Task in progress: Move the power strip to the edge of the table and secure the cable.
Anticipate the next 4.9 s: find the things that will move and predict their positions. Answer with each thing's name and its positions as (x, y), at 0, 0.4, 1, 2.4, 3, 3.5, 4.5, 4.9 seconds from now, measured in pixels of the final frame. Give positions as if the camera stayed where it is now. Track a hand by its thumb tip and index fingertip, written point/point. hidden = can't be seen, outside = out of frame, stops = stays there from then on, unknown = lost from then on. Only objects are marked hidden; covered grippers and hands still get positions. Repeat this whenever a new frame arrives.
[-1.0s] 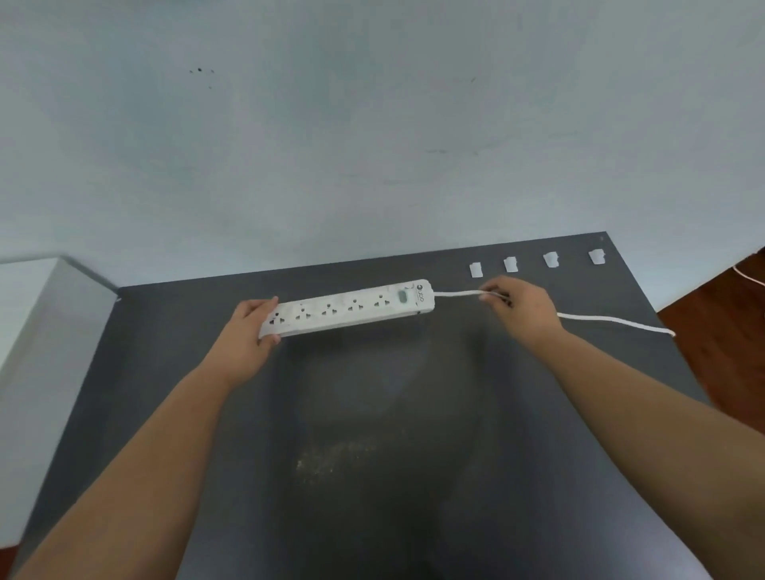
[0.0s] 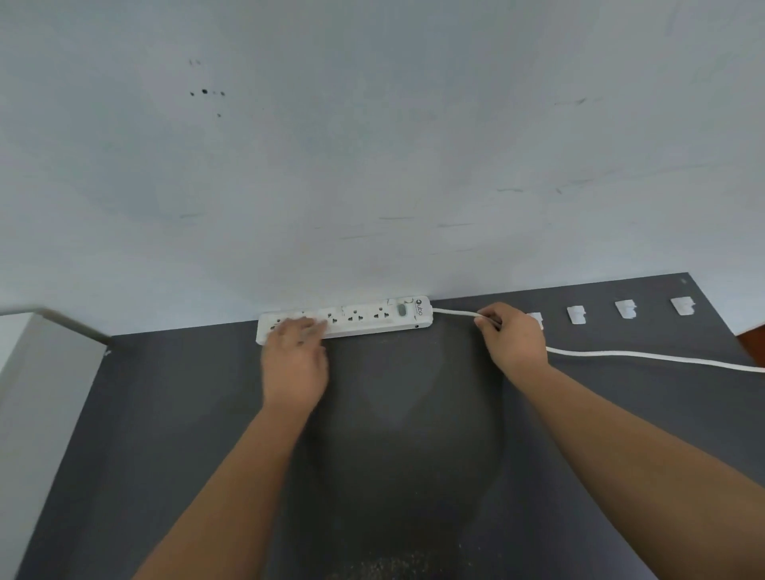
white power strip: (345, 319) (338, 320) (322, 326) stops
white power strip cable: (586, 354) (598, 345) (586, 338) (600, 318) (592, 312) (613, 309) (599, 309) (597, 308)
left hand: (315, 351)/(323, 328) (452, 356)/(432, 314) (546, 311)/(542, 299) (580, 305)/(570, 286) (575, 303)/(576, 305) (623, 298)/(614, 300) (628, 291)/(625, 298) (633, 295)/(622, 302)
right hand: (481, 316)/(482, 315) (501, 325)/(503, 318) (562, 334)/(556, 331) (624, 316)/(622, 316) (614, 309)/(611, 314) (675, 325)/(675, 314) (674, 326)/(664, 320) (675, 315)/(665, 309)

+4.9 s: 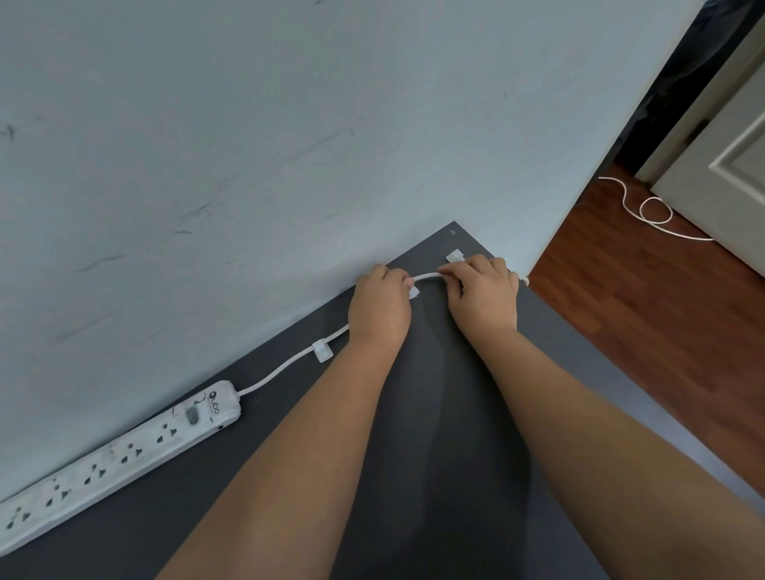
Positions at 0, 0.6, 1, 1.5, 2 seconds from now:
left hand: (403, 275)/(403, 283) (461, 250)/(449, 266) (456, 248)/(453, 251) (444, 252)/(450, 255) (447, 250)/(450, 255)
right hand: (451, 275)/(443, 272) (493, 268)/(481, 250) (487, 266)/(477, 247) (479, 265)/(481, 248) (485, 267)/(469, 254)

